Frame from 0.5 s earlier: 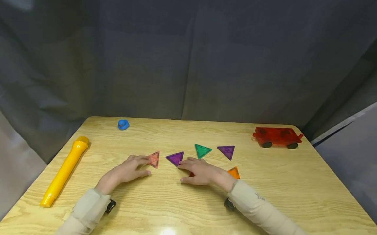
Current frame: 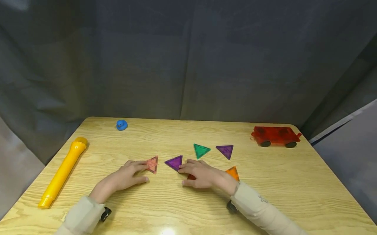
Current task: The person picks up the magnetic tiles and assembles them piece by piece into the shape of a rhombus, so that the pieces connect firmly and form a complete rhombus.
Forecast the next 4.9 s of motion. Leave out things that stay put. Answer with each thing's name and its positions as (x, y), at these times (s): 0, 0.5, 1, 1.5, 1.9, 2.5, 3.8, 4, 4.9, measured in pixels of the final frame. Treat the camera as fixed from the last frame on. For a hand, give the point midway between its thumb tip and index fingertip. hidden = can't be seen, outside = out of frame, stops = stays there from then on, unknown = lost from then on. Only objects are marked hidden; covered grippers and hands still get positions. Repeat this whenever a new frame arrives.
pink triangular magnetic tile: (153, 164) (153, 170) (153, 170) (152, 170) (153, 170) (156, 170) (159, 174) (159, 174) (157, 177)
purple triangular magnetic tile: (175, 163) (175, 169) (175, 170) (175, 170) (177, 170) (176, 170) (171, 173) (171, 174) (169, 178)
left hand: (156, 170) (156, 176) (158, 164) (161, 168) (160, 168) (166, 166) (168, 172) (168, 172) (166, 176)
right hand: (186, 175) (187, 182) (184, 168) (182, 170) (183, 170) (182, 168) (179, 171) (179, 172) (178, 176)

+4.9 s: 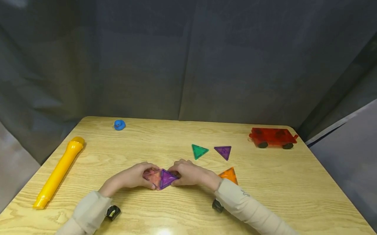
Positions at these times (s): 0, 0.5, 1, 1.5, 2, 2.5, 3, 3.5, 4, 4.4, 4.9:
pink triangular magnetic tile: (155, 178) (152, 183) (152, 185) (152, 186) (152, 186) (153, 185) (154, 186) stops
purple triangular magnetic tile: (167, 178) (164, 185) (164, 189) (165, 189) (165, 189) (165, 189) (166, 190) stops
red triangular magnetic tile: (192, 171) (192, 171) (192, 171) (192, 172) (192, 174) (193, 175) (190, 175) (186, 175) stops
left hand: (164, 176) (163, 181) (163, 184) (163, 184) (163, 184) (164, 185) stops
right hand: (176, 176) (174, 183) (174, 187) (179, 177) (195, 171) (200, 175) (196, 177) (191, 178) (191, 171) stops

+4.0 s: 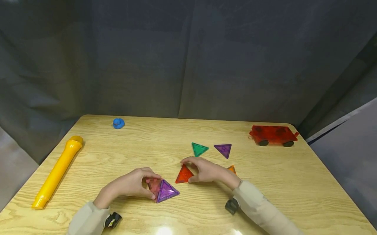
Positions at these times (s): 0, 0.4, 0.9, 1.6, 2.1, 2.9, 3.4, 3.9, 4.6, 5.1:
pink triangular magnetic tile: (155, 187) (155, 187) (155, 187) (157, 186) (157, 185) (160, 184) stops
red triangular magnetic tile: (185, 175) (185, 175) (187, 174) (184, 174) (177, 177) (174, 177) (170, 179) stops
left hand: (166, 185) (166, 185) (166, 185) (168, 184) (168, 184) (170, 183) (171, 182) stops
right hand: (191, 170) (190, 171) (191, 171) (191, 169) (184, 173) (181, 174) (177, 177) (176, 179) (177, 175) (181, 174)

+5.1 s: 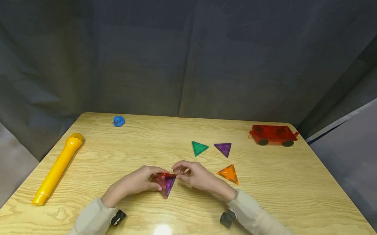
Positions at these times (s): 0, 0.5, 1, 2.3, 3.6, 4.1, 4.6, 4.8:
pink triangular magnetic tile: (161, 182) (159, 181) (150, 178) (148, 178) stops
purple triangular magnetic tile: (170, 184) (166, 182) (157, 178) (156, 177) stops
red triangular magnetic tile: (167, 176) (164, 174) (156, 171) stops
orange triangular magnetic tile: (229, 174) (229, 174) (229, 172) (217, 177) (186, 186) stops
left hand: (173, 179) (168, 177) (160, 173) (159, 172) (158, 172) (156, 167) (177, 171) (186, 181)
right hand: (181, 172) (205, 165) (228, 168) (223, 177) (192, 186) (197, 175) (205, 158) (205, 155)

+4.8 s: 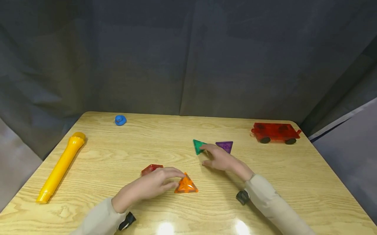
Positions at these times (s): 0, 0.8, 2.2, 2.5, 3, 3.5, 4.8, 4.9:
green triangular magnetic tile: (199, 146) (201, 150) (209, 169) (209, 169) (210, 169) (210, 172) (201, 177) (201, 177)
left hand: (187, 179) (190, 194) (193, 177) stops
right hand: (206, 154) (208, 158) (217, 166) (217, 167) (216, 169) (217, 172) (210, 176) (210, 176)

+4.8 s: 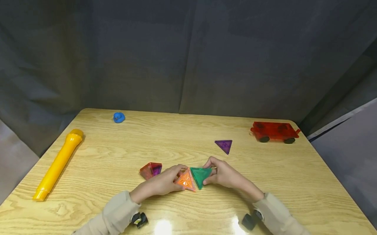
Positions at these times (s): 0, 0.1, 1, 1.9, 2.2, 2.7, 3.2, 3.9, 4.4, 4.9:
purple triangular magnetic tile: (224, 146) (224, 146) (224, 146) (224, 146) (224, 146) (224, 146) (224, 146) (224, 145) (223, 148) (219, 154)
right hand: (209, 174) (209, 175) (207, 178) (206, 178) (206, 178) (205, 178) (205, 178) (224, 152) (227, 153) (224, 160)

